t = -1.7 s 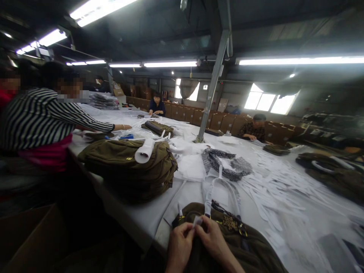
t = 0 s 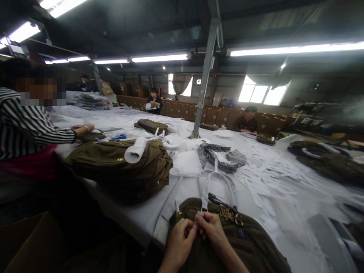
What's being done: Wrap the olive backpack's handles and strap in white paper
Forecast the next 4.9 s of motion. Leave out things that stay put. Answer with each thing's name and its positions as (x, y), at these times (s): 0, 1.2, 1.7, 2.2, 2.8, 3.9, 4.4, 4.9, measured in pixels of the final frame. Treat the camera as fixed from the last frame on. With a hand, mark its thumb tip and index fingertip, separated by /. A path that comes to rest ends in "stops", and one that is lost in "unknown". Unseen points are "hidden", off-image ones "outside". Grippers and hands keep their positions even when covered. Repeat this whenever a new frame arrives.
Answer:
small white paper wrap: (198, 217) hidden hidden (197, 214) (196, 217) (197, 216) (194, 215) (191, 215)
right hand: (196, 216)/(196, 225) outside outside outside (196, 224)/(196, 234) (195, 222)/(196, 230) (197, 222)/(199, 225) (202, 228)/(199, 222)

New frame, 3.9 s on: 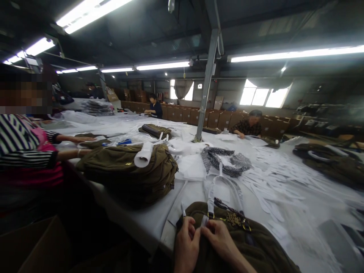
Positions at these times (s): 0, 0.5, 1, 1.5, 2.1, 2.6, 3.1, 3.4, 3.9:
olive backpack: (236, 243) (236, 243) (236, 243) (236, 243) (236, 243) (236, 243) (236, 243) (224, 250) (226, 260)
left hand: (197, 228)/(198, 227) (200, 228)/(201, 236) (198, 229)/(200, 235) (197, 231)/(200, 235) (199, 230)/(197, 224) (202, 242)/(208, 231) (201, 234)/(203, 228) (201, 233)/(202, 228) (204, 225)/(203, 221)
right hand: (203, 227)/(203, 235) (204, 227)/(207, 230) (210, 233)/(206, 227) (201, 231)/(200, 221) (205, 224)/(204, 227) (205, 222)/(205, 226) (205, 223)/(203, 227) (232, 227)/(228, 219) (266, 252)/(259, 242)

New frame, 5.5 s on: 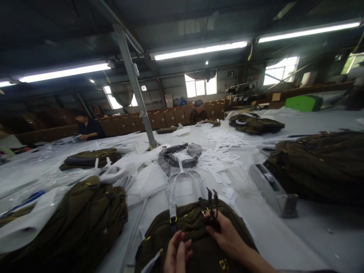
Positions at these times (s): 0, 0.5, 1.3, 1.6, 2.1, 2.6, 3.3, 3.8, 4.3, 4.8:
gold charm with dark strap: (212, 216) (209, 231) hidden hidden hidden (218, 228) (215, 224) (224, 215) (218, 211) (210, 225)
white paper sheet: hidden hidden hidden hidden (180, 188) (176, 203) (170, 236) (208, 256) (221, 239) (206, 239)
left hand: (182, 240)/(181, 234) (209, 225)/(204, 223) (171, 205)/(171, 203) (185, 192)/(186, 189) (171, 173)/(175, 178) unknown
right hand: (211, 225)/(205, 217) (220, 227)/(216, 225) unknown

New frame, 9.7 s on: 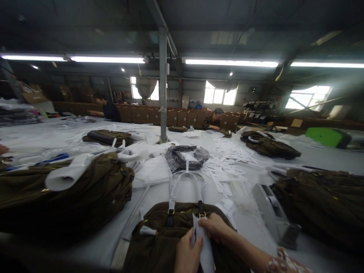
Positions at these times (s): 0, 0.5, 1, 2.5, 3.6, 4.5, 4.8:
left hand: (201, 236)/(201, 229) (204, 241)/(204, 228) (197, 223)/(200, 226) unknown
right hand: (202, 221)/(206, 234) (202, 217)/(207, 231) (201, 216)/(206, 230) (287, 214)/(293, 226) (305, 245)/(309, 256) (205, 221)/(208, 232) (202, 221)/(209, 230)

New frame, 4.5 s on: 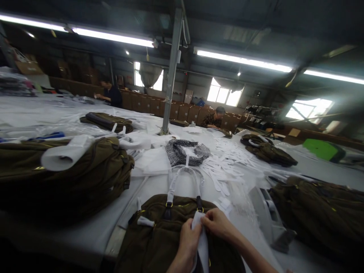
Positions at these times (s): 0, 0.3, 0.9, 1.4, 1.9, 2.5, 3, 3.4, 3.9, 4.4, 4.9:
white paper sheet: (201, 239) (201, 238) (196, 239) (191, 238) (199, 239) (195, 237) (195, 241) (194, 241) stops
left hand: (202, 223)/(201, 227) (201, 222)/(200, 228) (199, 220)/(200, 225) (197, 217)/(201, 222) (202, 220)/(203, 224) (196, 254)/(197, 237) (184, 269)/(193, 245) (189, 272)/(195, 248) (188, 268)/(179, 243) (184, 270)/(187, 251) (183, 265)/(186, 251)
right hand: (204, 218)/(205, 228) (201, 217)/(207, 227) (199, 213)/(205, 218) (201, 218)/(205, 222) (205, 235)/(204, 251) (193, 244)/(191, 250) (190, 242)/(192, 257) (196, 234)/(192, 253) (195, 232)/(194, 248) (194, 232)/(193, 248) (192, 248)/(192, 248)

